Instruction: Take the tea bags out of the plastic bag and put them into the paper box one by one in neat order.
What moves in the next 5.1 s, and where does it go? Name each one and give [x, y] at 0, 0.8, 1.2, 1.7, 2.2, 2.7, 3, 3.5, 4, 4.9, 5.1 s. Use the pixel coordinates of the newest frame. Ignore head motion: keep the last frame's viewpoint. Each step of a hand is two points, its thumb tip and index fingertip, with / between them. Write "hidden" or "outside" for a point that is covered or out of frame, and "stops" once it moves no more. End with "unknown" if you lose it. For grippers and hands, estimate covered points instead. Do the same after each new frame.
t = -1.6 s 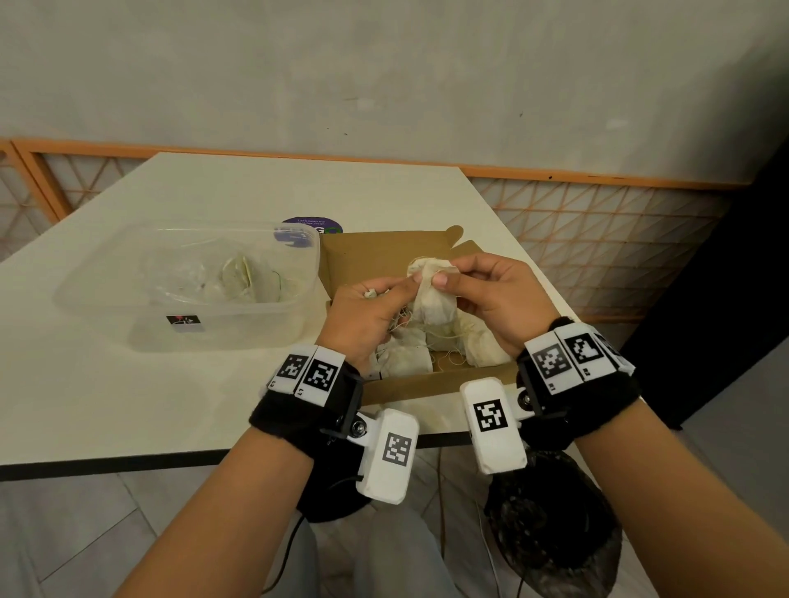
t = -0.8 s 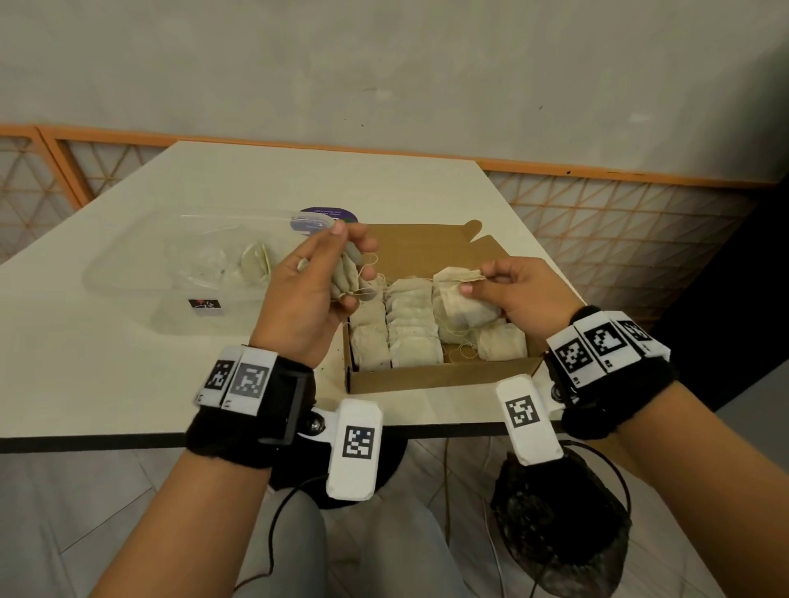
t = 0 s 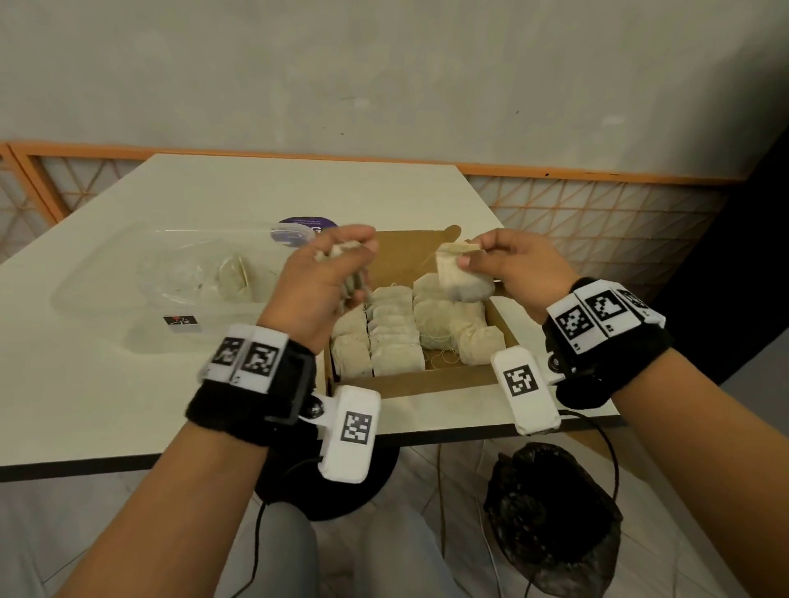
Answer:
white tea bag: [462, 271] [377, 317] [358, 356] [373, 353] [369, 363] [369, 363] [369, 363] [369, 358] [373, 354] stops
small bunch of white tea bags: [350, 271] [312, 352] [305, 369] [307, 337] [357, 321] [355, 326] [337, 320] [307, 377] [324, 353] [328, 375] [334, 376]
left hand: [379, 247]/[376, 234] [326, 310]/[319, 302] [321, 326]/[312, 316] [326, 298]/[328, 278] [376, 289]/[382, 268] [373, 291]/[377, 273] [350, 286]/[353, 271] [325, 343]/[328, 349] [341, 323]/[359, 301] [380, 371]/[341, 350] [384, 369]/[341, 346]
right hand: [455, 262]/[466, 257] [381, 327]/[375, 321] [361, 367]/[364, 345] [390, 346]/[388, 321] [507, 346]/[494, 312] [508, 328]/[490, 301] [481, 324]/[469, 327] [380, 340]/[381, 328] [389, 318]/[375, 305] [324, 354]/[333, 330] [334, 327]/[340, 329]

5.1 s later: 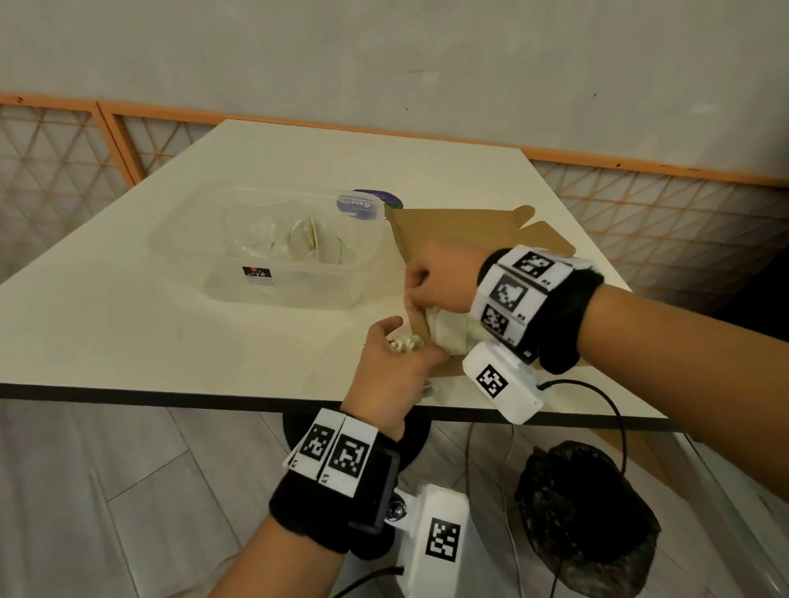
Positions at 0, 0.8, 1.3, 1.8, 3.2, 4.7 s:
small bunch of white tea bags: [406, 345] [399, 328] [405, 320] hidden [391, 315] [415, 295]
left hand: [459, 343]/[412, 318] [425, 324]/[414, 299] [422, 316]/[430, 275] [421, 311]/[381, 284] [416, 307]/[393, 286] [434, 262]/[428, 257]
right hand: [408, 298]/[413, 300] [434, 315]/[421, 302] [438, 311]/[419, 305] [416, 281]/[424, 288] [560, 328]/[533, 326] [527, 321]/[510, 326]

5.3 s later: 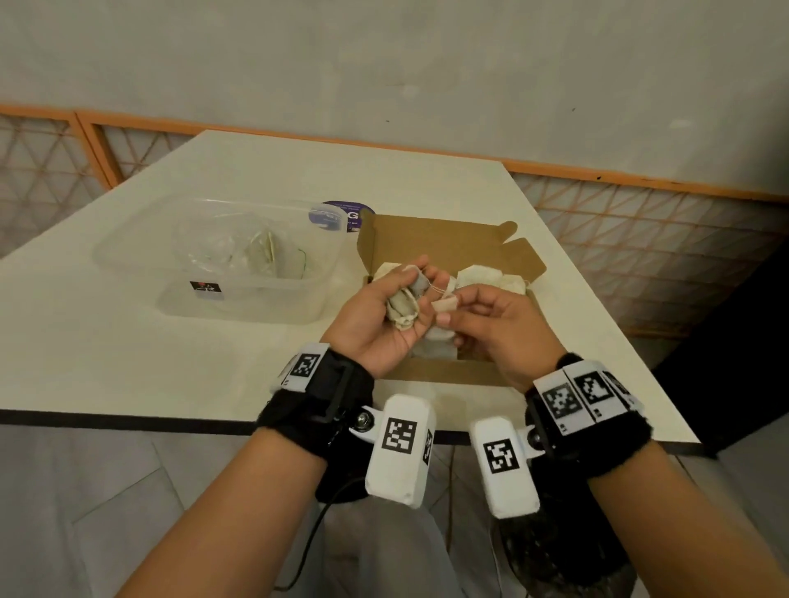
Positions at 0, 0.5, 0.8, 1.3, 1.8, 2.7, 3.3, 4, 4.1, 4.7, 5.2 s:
small bunch of white tea bags: [406, 305] [416, 301] [424, 297] [430, 283] [425, 286] [428, 299] [426, 296] [413, 290] stops
white tea bag: [441, 301] [470, 286] [473, 295] [480, 295] [480, 299] [466, 306] [472, 302] [532, 338] [534, 336] [530, 346] [530, 342]
left hand: [417, 269]/[428, 260] [427, 272]/[443, 265] [445, 279]/[443, 277] [440, 277]/[438, 277] [442, 290]/[424, 267] [454, 286]/[464, 288] [461, 306]/[459, 286] [448, 289]/[447, 277] [447, 289]/[447, 278] [448, 289]/[448, 276] [445, 281]/[446, 276]
right hand: [437, 318]/[438, 307] [472, 298]/[481, 258] [464, 297]/[460, 267] [472, 290]/[472, 275] [477, 284]/[477, 282] [458, 290]/[461, 282] [470, 289]/[471, 285] [529, 326]/[539, 322] [535, 319]/[545, 319] [527, 339]/[519, 336] [503, 362]/[497, 356]

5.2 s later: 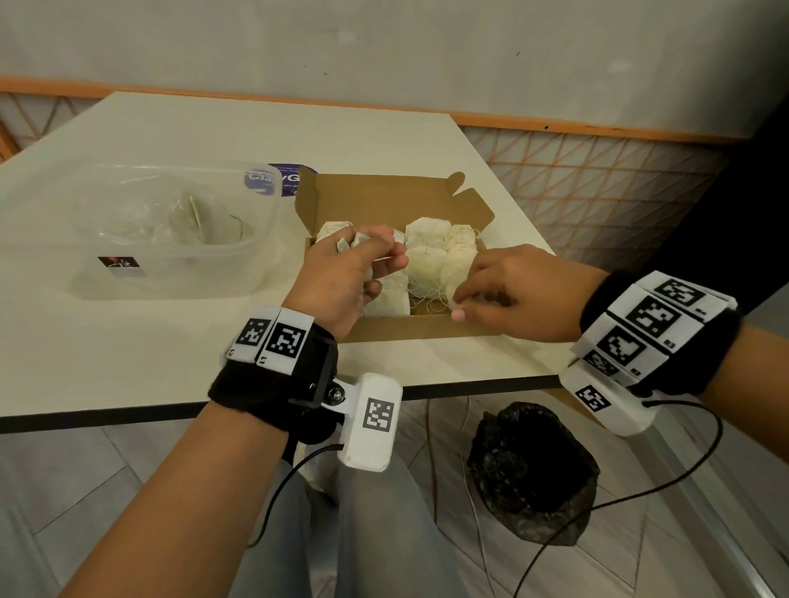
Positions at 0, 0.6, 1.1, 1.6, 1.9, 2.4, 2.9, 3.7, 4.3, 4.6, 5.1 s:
small bunch of white tea bags: [355, 244] [362, 256] [395, 220] [393, 216] [390, 217] [386, 221] [392, 227] [405, 246] [419, 212] [447, 235] [430, 281]
left hand: [390, 234]/[390, 229] [352, 198]/[390, 226] [390, 223]/[393, 216] [394, 226]/[396, 207] [373, 219]/[376, 217] [378, 230]/[388, 210] [394, 237]/[403, 223] [417, 262]/[421, 239] [373, 225]/[366, 210] [317, 284]/[311, 241] [314, 294]/[313, 248]
right hand: [453, 311]/[450, 308] [346, 271]/[348, 245] [401, 225]/[395, 214] [401, 222]/[394, 216] [399, 232]/[404, 213] [402, 231]/[400, 226] [397, 224]/[402, 234] [402, 220]/[398, 222] [416, 207]/[422, 208] [442, 229]/[447, 227] [422, 275]/[425, 265]

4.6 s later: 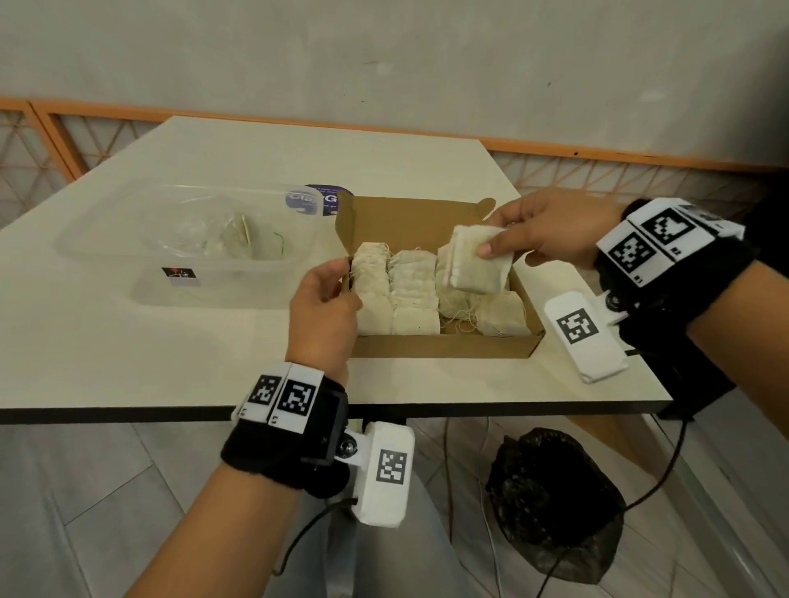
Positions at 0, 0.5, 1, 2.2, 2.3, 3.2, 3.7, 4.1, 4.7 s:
small bunch of white tea bags: [478, 259] [460, 302] [454, 308] hidden hidden hidden hidden hidden [468, 302]
bunch of greenish tea bags: [240, 235] [240, 235] [240, 235] [217, 242] [212, 227] [208, 204] [264, 162] [356, 221] [458, 334]
clear plastic bag: [203, 229] [203, 229] [203, 229] [207, 257] [201, 242] [176, 218] [194, 219] [206, 245] [206, 245]
left hand: [353, 300]/[350, 260] [349, 310]/[350, 267] [353, 303]/[355, 266] [204, 232]/[184, 236] [196, 201]/[174, 219] [176, 183]/[180, 190] [191, 216]/[223, 198] [193, 216]/[180, 203] [220, 252]/[233, 252]
right hand: [474, 253]/[478, 251] [452, 296]/[455, 287] [458, 316]/[441, 316] [187, 254]/[225, 228] [214, 240]/[215, 209] [211, 238]/[161, 174] [260, 187]/[234, 151] [344, 246]/[326, 219] [444, 353]/[431, 323]

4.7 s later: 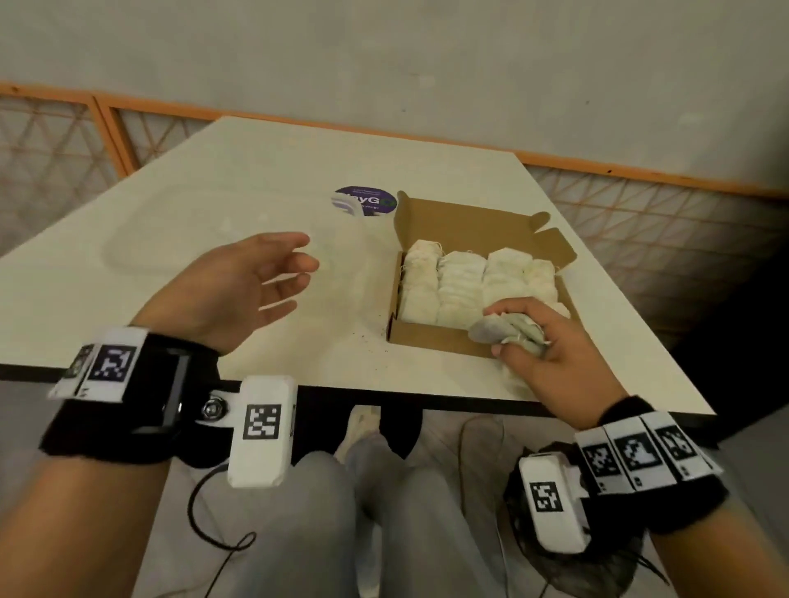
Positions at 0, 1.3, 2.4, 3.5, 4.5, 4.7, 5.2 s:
bunch of greenish tea bags: [509, 333] [385, 473] [394, 378] [415, 273] stops
white tea bag: hidden hidden hidden [468, 245] [506, 245] [507, 316] [509, 319]
left hand: [295, 239]/[307, 240] [395, 425]/[415, 419] [400, 332]/[414, 358] [461, 246]/[443, 272] [469, 255]/[456, 277] [467, 251]/[452, 274] [461, 246]/[449, 275]
right hand: [493, 350]/[484, 320] [381, 478]/[377, 444] [430, 396]/[434, 384] [469, 264]/[482, 240] [511, 247]/[514, 250] [514, 316]/[520, 316] [526, 308]/[531, 292]

